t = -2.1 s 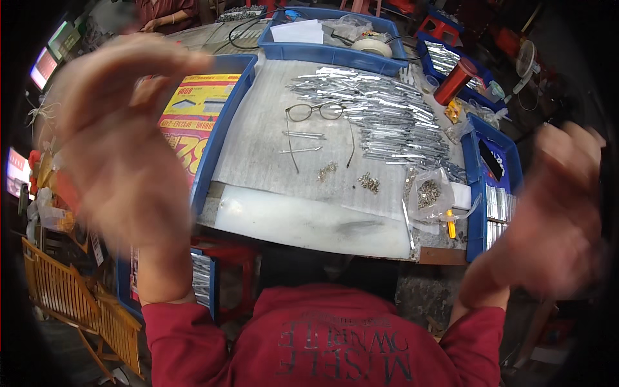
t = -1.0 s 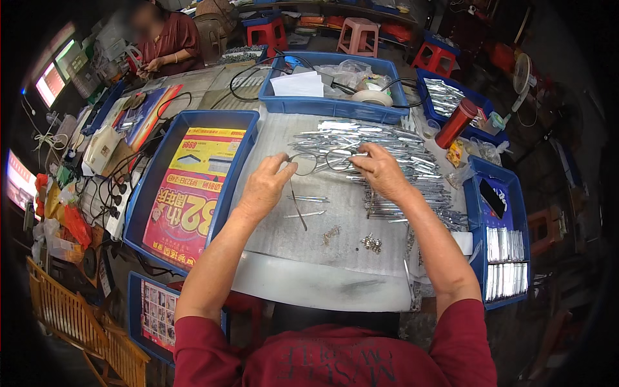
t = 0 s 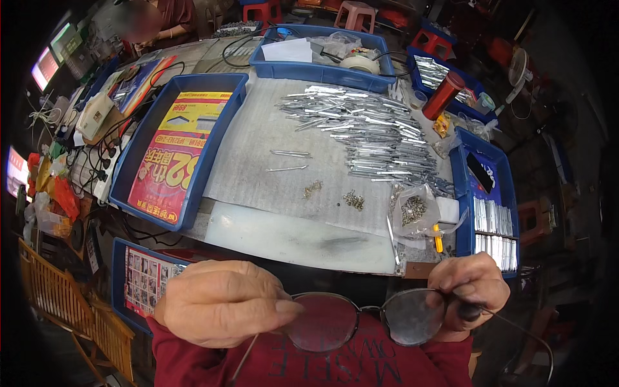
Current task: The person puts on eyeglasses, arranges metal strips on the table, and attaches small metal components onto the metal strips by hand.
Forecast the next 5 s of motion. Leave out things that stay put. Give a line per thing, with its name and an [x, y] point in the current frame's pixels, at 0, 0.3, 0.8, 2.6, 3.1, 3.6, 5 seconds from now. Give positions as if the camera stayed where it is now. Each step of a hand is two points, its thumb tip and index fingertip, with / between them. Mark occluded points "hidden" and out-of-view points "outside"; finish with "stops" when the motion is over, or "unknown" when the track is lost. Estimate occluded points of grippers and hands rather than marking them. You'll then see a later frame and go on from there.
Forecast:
thin-framed eyeglasses: [368, 316] [369, 333] [371, 364] hidden hidden hidden hidden
left hand: [285, 309]/[290, 301] [281, 335]/[284, 326] outside unknown
right hand: [449, 306]/[455, 292] [456, 329]/[457, 316] [471, 375]/[479, 363] unknown

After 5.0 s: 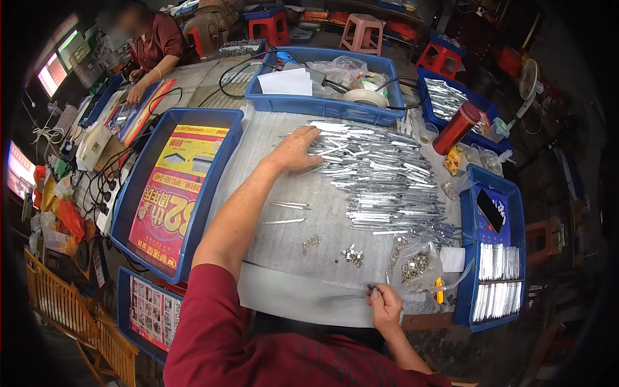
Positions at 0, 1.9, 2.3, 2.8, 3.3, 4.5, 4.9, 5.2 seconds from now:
bunch of shiny metal strips: [306, 155] [304, 157] [306, 156] [305, 155] [292, 188] [295, 198] stops
left hand: [320, 158]/[318, 129] [324, 156]/[327, 140] [324, 151]/[327, 139] [320, 150]/[323, 136] [298, 188]/[302, 178] [305, 214]/[307, 183] [304, 217]/[308, 185] [308, 221]/[313, 205]

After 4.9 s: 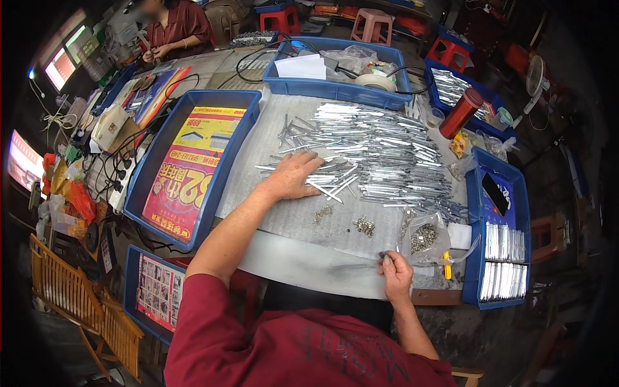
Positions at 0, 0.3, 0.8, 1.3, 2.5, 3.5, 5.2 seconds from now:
single shiny metal strip: hidden hidden hidden [307, 232] [316, 252] [317, 251] hidden
left hand: [317, 191]/[322, 161] [321, 194]/[326, 178] [310, 182]/[308, 177] [300, 238]/[297, 236] [315, 254]/[317, 249] [316, 253]/[317, 249] unknown
right hand: [386, 257]/[383, 255] [386, 257]/[382, 255] [386, 257]/[383, 254] [382, 256]/[380, 252] [368, 237]/[369, 232] [338, 216]/[330, 206] [347, 221]/[348, 217]

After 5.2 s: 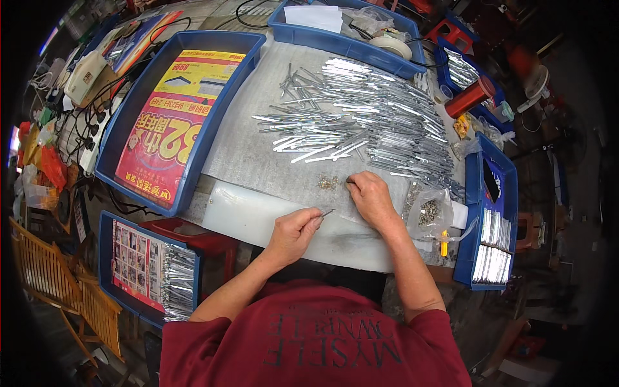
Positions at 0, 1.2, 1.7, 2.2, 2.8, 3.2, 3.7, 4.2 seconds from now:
single shiny metal strip: hidden [322, 216] [320, 214] [321, 213] [328, 215] [329, 218] stops
right hand: [350, 186]/[351, 182] [349, 192]/[349, 191] [350, 189]/[351, 189] [343, 215]/[344, 213] [340, 216]/[340, 219] stops

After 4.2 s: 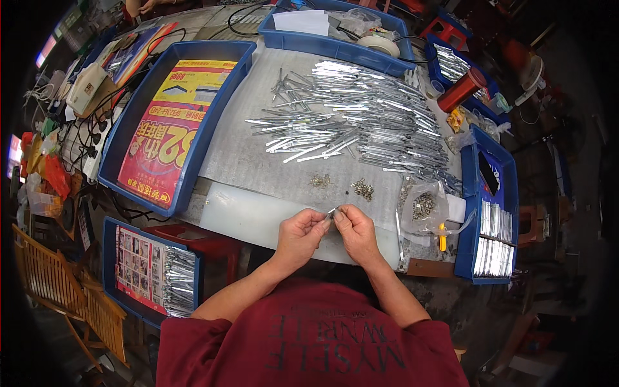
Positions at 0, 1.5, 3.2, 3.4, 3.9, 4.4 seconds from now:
small metal cap: hidden hidden hidden hidden [369, 198] [360, 208]
left hand: [329, 222]/[329, 220] [319, 218]/[318, 215] [317, 219]/[317, 215] [316, 219]/[316, 216] [318, 217]/[318, 212] [326, 218]/[330, 207]
right hand: [336, 213]/[334, 216] [379, 193]/[380, 190] [370, 206]/[373, 205] [372, 205]/[372, 206] [372, 202]/[374, 201] [360, 211]/[360, 208]

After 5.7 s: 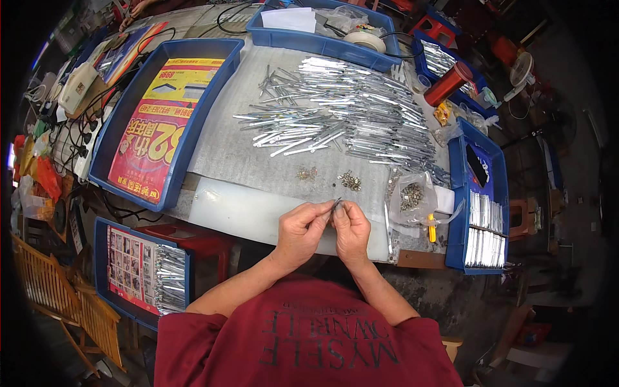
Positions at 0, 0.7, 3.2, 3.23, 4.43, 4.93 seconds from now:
single shiny metal strip: [332, 205] [334, 204] [344, 212] [344, 211] [351, 224] [337, 231]
left hand: [327, 213]/[331, 204] [329, 213]/[333, 203] [339, 220]/[343, 211] [340, 220]/[343, 211] [336, 236]/[346, 225] [324, 249]/[332, 239]
right hand: [340, 207]/[332, 206] [344, 198]/[336, 207] [347, 212]/[347, 213] [348, 211]/[347, 212] [371, 221]/[374, 215] [376, 220]/[378, 213]

